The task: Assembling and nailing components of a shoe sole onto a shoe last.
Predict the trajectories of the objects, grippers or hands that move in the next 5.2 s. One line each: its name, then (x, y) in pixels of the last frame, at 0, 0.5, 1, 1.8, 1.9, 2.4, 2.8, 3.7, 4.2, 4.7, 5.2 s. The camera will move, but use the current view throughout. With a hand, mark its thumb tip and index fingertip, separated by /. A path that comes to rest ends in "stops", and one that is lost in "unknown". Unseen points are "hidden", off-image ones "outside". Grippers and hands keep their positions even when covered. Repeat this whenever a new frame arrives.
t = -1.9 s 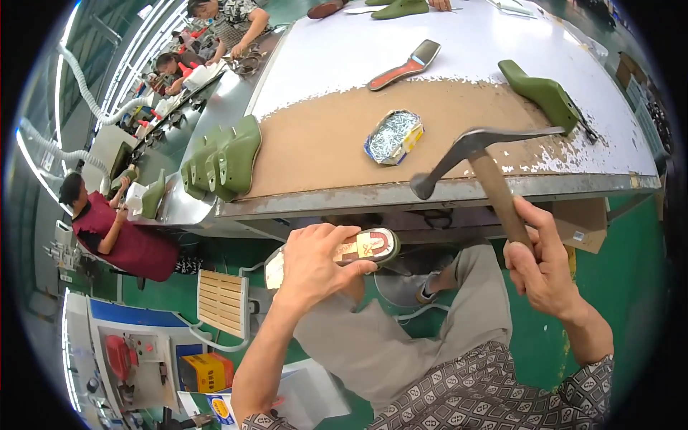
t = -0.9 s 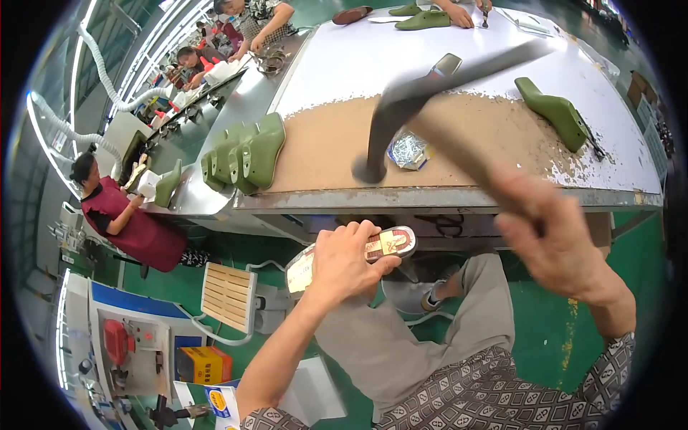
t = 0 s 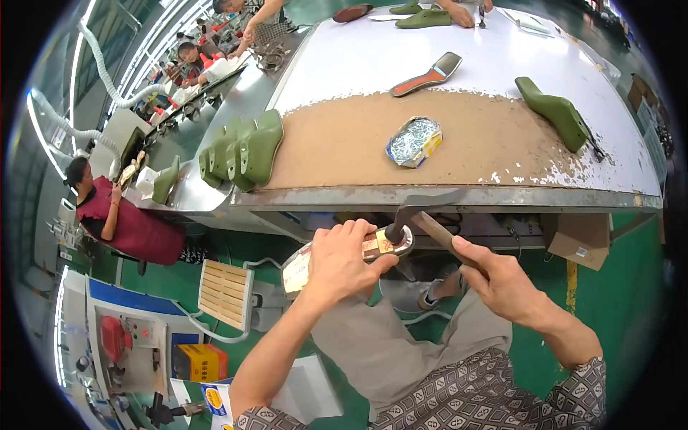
cobbler's hammer with wooden handle: (434, 229) (466, 190) (491, 161) (496, 183) stops
green shoe last with insole attached: (348, 254) (347, 255) (261, 123) (293, 143) stops
green shoe last: (555, 112) (555, 112) (555, 112) (540, 103) (531, 99) (538, 96) (469, 119) (340, 245) (348, 254) (360, 252) (353, 255)
orange and grey insole: (429, 76) (429, 76) (429, 76) (429, 76) (430, 72) (376, 59) (426, 175) (332, 227) (344, 250) (357, 249) (350, 248)
left hand: (391, 261)/(372, 233) (386, 268)/(371, 221) (265, 129)/(239, 132) (350, 114)/(342, 93) (398, 95)/(388, 77) (382, 96)/(363, 79) (375, 158)/(407, 154) (277, 224)/(270, 212) (383, 157)/(389, 144) (411, 146)/(411, 145) (404, 156)/(406, 152)
right hand: (469, 272)/(459, 239) (487, 232)/(480, 202) (515, 191)/(507, 170) (556, 131)/(563, 120) (544, 135)/(551, 122) (540, 137)/(548, 118) (483, 187)/(485, 163) (399, 250)/(391, 218) (400, 259)/(384, 239) stops

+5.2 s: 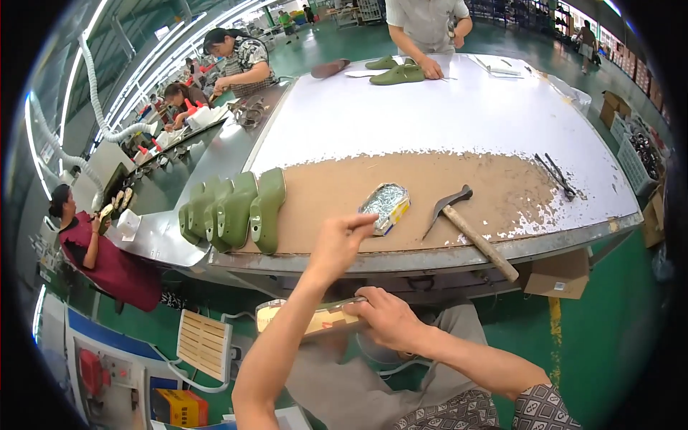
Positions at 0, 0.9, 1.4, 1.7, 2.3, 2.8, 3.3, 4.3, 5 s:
cobbler's hammer with wooden handle: (471, 233) (464, 222) (438, 255) (406, 287) (428, 288) (430, 289) (438, 278) (395, 292) (434, 284)
left hand: (369, 227)/(372, 222) (356, 306)/(355, 302) (352, 305)/(354, 302) (359, 310)/(357, 306) (346, 335)/(341, 298) (354, 331)/(343, 299) (344, 333)/(335, 301) (356, 331)/(341, 300) (358, 331)/(345, 299)
right hand: (366, 322)/(349, 306) (485, 247)/(479, 222) (471, 294)/(459, 264) (446, 329)/(423, 298) (457, 326)/(448, 294) (458, 326)/(451, 295) (466, 319)/(459, 286) (438, 330)/(416, 300) (451, 328)/(453, 293)

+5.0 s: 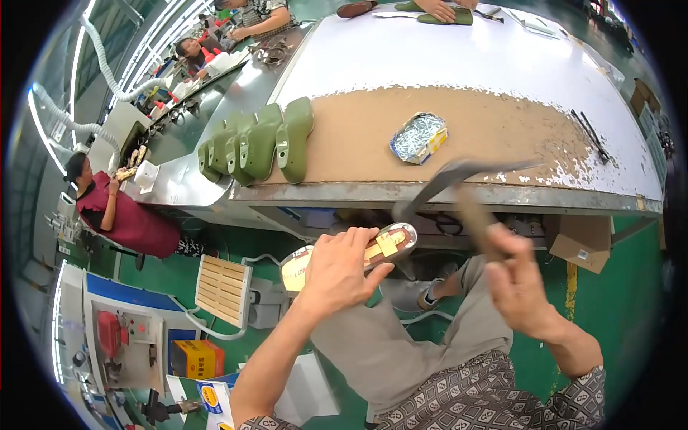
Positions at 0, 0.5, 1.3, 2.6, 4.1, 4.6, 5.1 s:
cobbler's hammer with wooden handle: (473, 215) (431, 220) (522, 145) stops
green shoe last: (349, 258) (342, 262) (299, 123) (334, 143) stops
pair of green shoe lasts: (217, 150) (217, 150) (217, 150) (217, 150) (217, 150) (194, 158) (180, 167)
left hand: (386, 269)/(373, 232) (379, 270)/(358, 246) (303, 120)/(265, 118) (232, 171)/(226, 166) (216, 178)/(203, 180) (194, 166)/(182, 179) (189, 177)/(176, 186)
right hand: (488, 268)/(493, 228) (463, 279)/(458, 236) (536, 181)/(528, 160) (543, 175)/(537, 161) (555, 183)/(550, 171) unknown

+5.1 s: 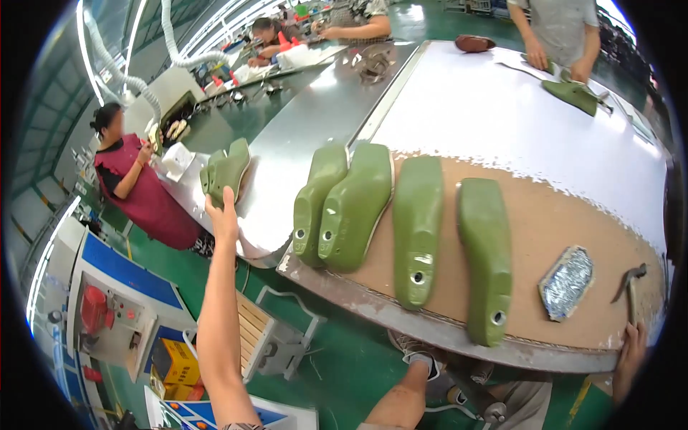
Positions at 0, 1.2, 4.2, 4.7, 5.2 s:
left hand: (234, 190)/(215, 192) (339, 195)/(297, 173) unknown
right hand: (632, 344)/(633, 330) (626, 345)/(628, 332) (606, 325)/(610, 317) stops

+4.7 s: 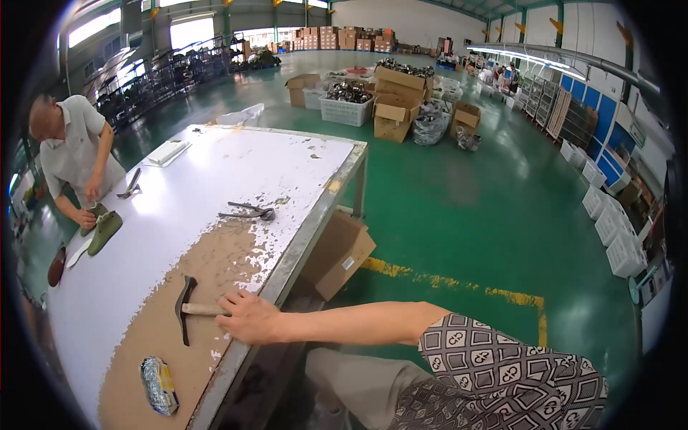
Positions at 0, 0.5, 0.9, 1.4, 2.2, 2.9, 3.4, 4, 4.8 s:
cobbler's hammer with wooden handle: (202, 310) (202, 310) (202, 310) (202, 310) (202, 310) (202, 310) (202, 310) (209, 307) (240, 269)
small box of nails: (158, 385) (158, 385) (158, 385) (158, 385) (158, 385) (158, 385) (158, 385) (158, 385) (178, 350)
right hand: (229, 330)/(226, 321) (230, 328)/(226, 319) (226, 328)/(225, 320) (227, 330)/(224, 321) (230, 328)/(225, 318) (235, 326)/(230, 319) (237, 323)/(228, 316) (244, 316)/(233, 314) (341, 360)/(335, 360)

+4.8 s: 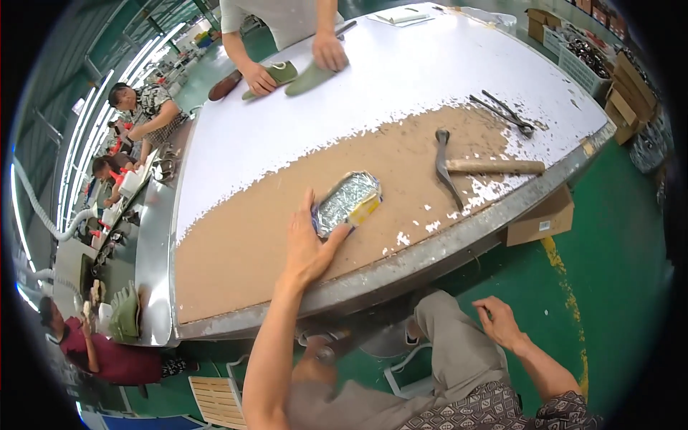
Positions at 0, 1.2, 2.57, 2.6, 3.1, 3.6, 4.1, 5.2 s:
green shoe last with white laces: (314, 75) (337, 97) (270, 175) stops
green shoe last with white laces: (273, 77) (273, 77) (284, 104) (281, 105) (224, 70) (449, 370) (491, 316) (408, 399)
left hand: (339, 226)/(305, 191) (353, 122)/(312, 99) (278, 137)/(263, 131) (275, 139)/(259, 128) (225, 150)/(193, 112) (419, 368)/(457, 353) (293, 205)/(248, 184) (411, 399)/(402, 364)
right hand: (480, 310)/(476, 305) (461, 167)/(461, 153) (457, 178)/(461, 156) (457, 178)/(461, 156) (464, 159)/(466, 137) (483, 355)/(435, 368) (523, 338)/(489, 337) (423, 387)/(405, 360)

